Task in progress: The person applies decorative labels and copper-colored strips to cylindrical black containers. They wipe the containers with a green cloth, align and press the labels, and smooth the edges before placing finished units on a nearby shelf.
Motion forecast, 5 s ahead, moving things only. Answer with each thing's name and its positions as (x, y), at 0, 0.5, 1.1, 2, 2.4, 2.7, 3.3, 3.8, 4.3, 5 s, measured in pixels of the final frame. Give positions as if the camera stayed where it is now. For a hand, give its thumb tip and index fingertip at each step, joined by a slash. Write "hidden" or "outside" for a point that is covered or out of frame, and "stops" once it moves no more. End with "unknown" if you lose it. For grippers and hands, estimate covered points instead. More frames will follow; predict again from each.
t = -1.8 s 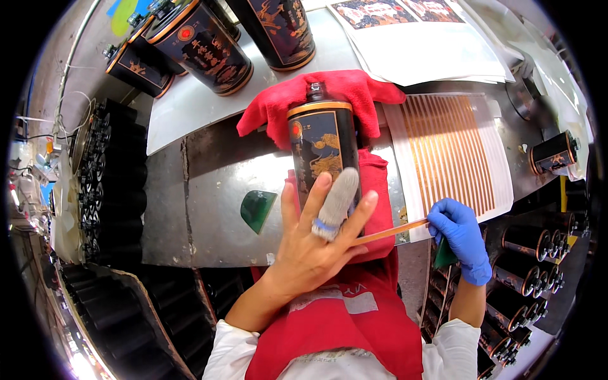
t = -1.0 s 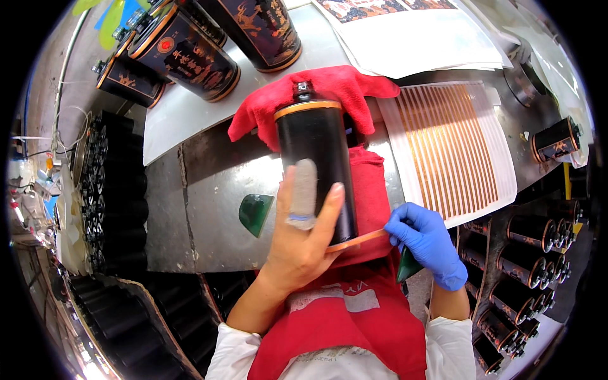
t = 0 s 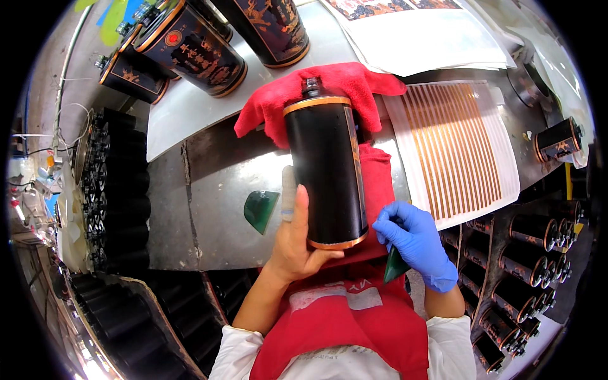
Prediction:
black cylindrical bottle: (326, 167) (326, 165) (323, 157) (313, 170) (312, 157) (308, 146) (313, 135) (301, 144) (328, 159) (298, 168)
green plastic scraper: (394, 265) (418, 224) (391, 256) (380, 246) (371, 235) (369, 220) (367, 208) (359, 220) (403, 222) (347, 120)
thin copper strip: (339, 245) (341, 244) (361, 237) (333, 244) (343, 237) (338, 233) (328, 226) (320, 221) (331, 231) hidden
left hand: (343, 252)/(301, 186) (353, 240)/(304, 177) (356, 238)/(351, 183) (324, 233)/(284, 187) (350, 225)/(356, 180) (327, 229)/(287, 176) (338, 226)/(307, 183) (322, 225)/(293, 185) (324, 235)/(289, 185) (287, 230)/(241, 213)
right hand: (373, 226)/(376, 227) (415, 187)/(401, 195) (390, 249)/(402, 226) (380, 240)/(391, 219) (364, 243)/(373, 222) (359, 222)/(370, 205) (358, 211)/(365, 197) (364, 222)/(370, 203) (409, 197)/(408, 190) (238, 91)/(266, 84)

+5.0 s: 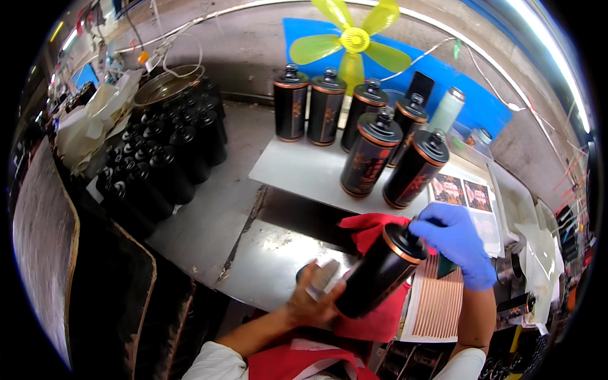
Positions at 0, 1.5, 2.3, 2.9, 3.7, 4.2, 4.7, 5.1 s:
black cylindrical bottle: (382, 270) (314, 134) stops
black cylindrical bottle: hidden (405, 284) (390, 278) stops
green plastic scraper: (447, 265) (491, 228) (488, 306) (429, 306) (424, 293) (411, 320) (412, 321) (403, 326)
dark decorative label: (478, 197) (474, 197) (463, 268) (390, 292) (393, 285) stops
left hand: (346, 302)/(345, 277) (414, 256)/(413, 247) (394, 290)/(381, 249) (388, 263)/(387, 259) (388, 246)/(385, 243) (396, 300)/(399, 257) (384, 288)/(385, 252) (385, 285)/(383, 252)
right hand: (414, 225)/(420, 228) (488, 205)/(494, 215) (479, 269)/(477, 265) (421, 275)/(422, 258) (419, 262)/(419, 252) (403, 291)/(402, 292) (409, 292)/(411, 283) (397, 302)/(413, 269)

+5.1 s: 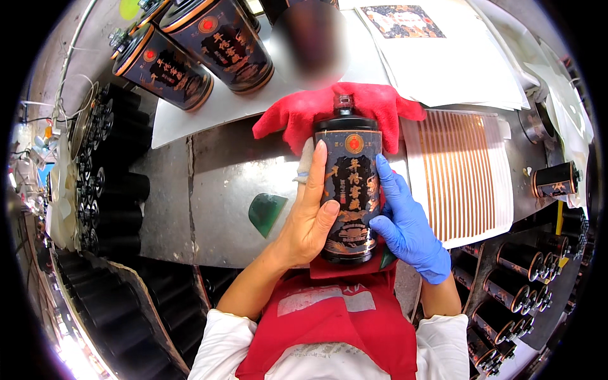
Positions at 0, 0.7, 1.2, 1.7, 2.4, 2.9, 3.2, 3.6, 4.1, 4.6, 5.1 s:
black cylindrical bottle: (349, 188) (346, 189) (346, 189) (346, 189) (346, 189) (346, 189) (346, 189) (346, 189) (334, 187) (351, 188) (354, 190)
green plastic scraper: (388, 257) (443, 196) (337, 163) (385, 171) (393, 197) (387, 210) (383, 194) (373, 230) (389, 99) (391, 171) (351, 171)
green plastic scraper: (267, 213) (267, 207) (252, 215) (320, 164) (307, 196) (312, 214) (296, 212) (268, 200) (269, 216) stops
dark decorative label: (350, 193) (347, 194) (347, 194) (347, 194) (347, 194) (347, 194) (347, 194) (347, 194) (333, 191) (358, 192) (370, 192)
left hand: (335, 202)/(319, 150) (274, 209)/(250, 182) (263, 211)/(252, 195) (320, 149)/(307, 135) (303, 186)/(293, 175) (315, 202)/(302, 188) (292, 202)/(284, 192) (274, 200)/(264, 187) (324, 246)/(293, 195) (329, 249)/(309, 219) (345, 257)/(295, 232)
right hand: (365, 224)/(379, 157) (443, 197)/(446, 169) (362, 192)/(341, 179) (386, 154)/(398, 135) (394, 183)/(400, 168) (388, 199)/(402, 178) (382, 185)/(394, 166) (385, 237)/(393, 230) (383, 118)/(387, 104) (380, 205)/(390, 188) (377, 198)/(375, 185)

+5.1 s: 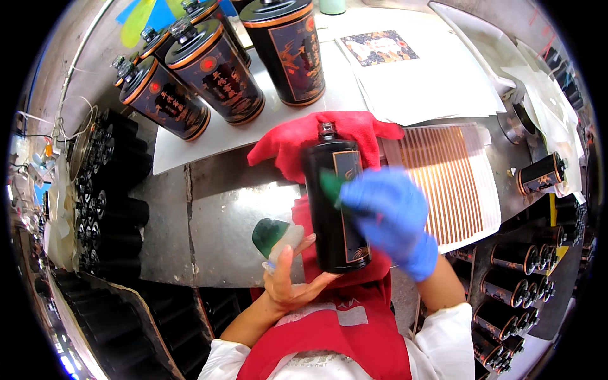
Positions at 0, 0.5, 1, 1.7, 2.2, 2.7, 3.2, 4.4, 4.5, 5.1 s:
green plastic scraper: (333, 188) (345, 284) (468, 256) (501, 299) (468, 188) (462, 183) (460, 184) (433, 186) (432, 186) (399, 189)
dark decorative label: (351, 205) (344, 206) (340, 207) (342, 200) (342, 200) (342, 200) (342, 200) (324, 204) (323, 205) hidden
thin copper strip: hidden hidden hidden (450, 272) (378, 154) (379, 155) (380, 154) (359, 162) (358, 162) (334, 158)
left hand: (336, 268)/(287, 244) (345, 268)/(303, 210) (343, 262)/(306, 203) (413, 290)/(399, 284) (311, 159)/(306, 158) (313, 152)/(307, 159) (310, 151)/(300, 156) (350, 269)/(357, 235) (347, 264)/(362, 235) (365, 276)/(363, 233)
right hand: (358, 210)/(353, 197) (366, 295)/(361, 281) (480, 226)/(475, 229) (479, 261)/(485, 251) (456, 144)/(454, 149) (450, 143)/(448, 148) (450, 145)/(448, 150) (414, 152)/(413, 156) (414, 153)/(414, 157) (370, 150)/(371, 154)

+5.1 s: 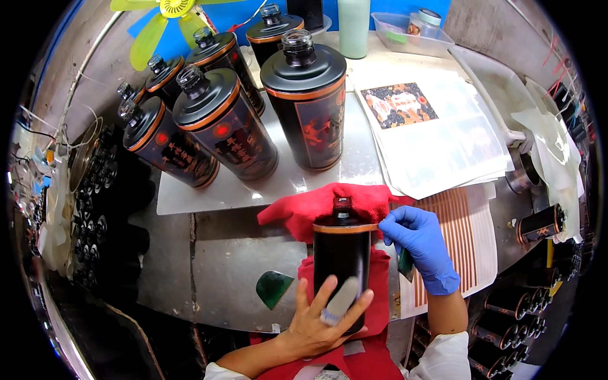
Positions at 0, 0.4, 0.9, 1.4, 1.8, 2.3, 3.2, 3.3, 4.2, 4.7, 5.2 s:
green plastic scraper: (406, 263) (391, 267) (388, 266) (391, 280) (390, 281) (388, 279) (410, 264) (409, 265) (348, 232) (385, 233) (393, 237)
dark decorative label: hidden hidden hidden (362, 276) (362, 275) (364, 276) (363, 275) (364, 275) (346, 276) (335, 277) hidden
thin copper strip: (346, 229) (337, 233) (337, 234) (343, 232) (343, 232) (343, 228) (344, 221) (349, 222) (324, 226) (338, 225) (339, 227)
left hand: (363, 331)/(367, 298) (352, 344)/(345, 297) (355, 339)/(351, 298) (333, 238)/(289, 192) (335, 228)/(296, 188) (333, 219)/(301, 188) (342, 217)/(311, 189) (330, 218)/(310, 190) (366, 335)/(365, 298) (359, 341)/(340, 303) (350, 341)/(331, 302)
right hand: (383, 224)/(383, 227) (363, 230)/(364, 231) (364, 226)/(367, 229) (370, 245)/(371, 247) (368, 245)/(370, 248) (368, 240)/(370, 246) (413, 260)/(409, 237) (412, 260)/(407, 238) (350, 235)/(355, 204) (388, 225)/(400, 200) (394, 230)/(405, 210)

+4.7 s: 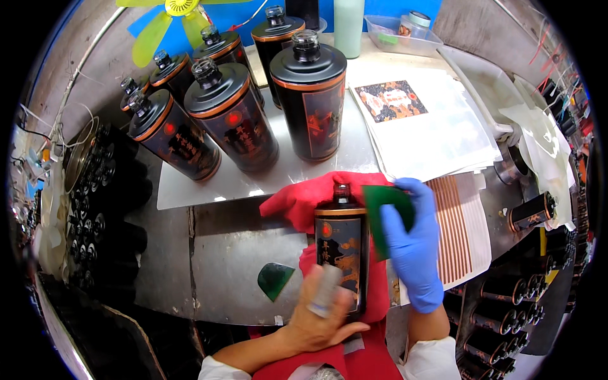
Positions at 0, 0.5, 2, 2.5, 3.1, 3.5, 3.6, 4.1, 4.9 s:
green plastic scraper: (386, 216) (393, 221) (464, 301) outside (452, 308) (451, 304) (452, 303) (449, 300) (423, 312)
dark decorative label: (339, 261) hidden (344, 258) (359, 258) (359, 258) (359, 258) (359, 258) (359, 258) (334, 258)
thin copper strip: (340, 212) (340, 213) (328, 202) (339, 194) (339, 194) (339, 194) (339, 194) (339, 194) (330, 192)
thin copper strip: hidden hidden (464, 237) (421, 357) (386, 303) (387, 301) (387, 301) (385, 300) (367, 306)
left hand: (364, 327)/(346, 285) (355, 328)/(337, 285) (342, 321)/(312, 267) (408, 367)/(407, 349) (330, 318)/(325, 321) (335, 315)/(323, 312) (332, 317)/(321, 307) (336, 314)/(318, 299) (337, 322)/(305, 268)
right hand: (388, 208)/(398, 185) (394, 214)/(403, 195) (476, 278)/(471, 279) (431, 353)/(437, 353) (446, 278)/(445, 283) (446, 275)/(444, 280) (447, 275)/(445, 280) (442, 273)/(441, 278) (414, 286)/(414, 287)

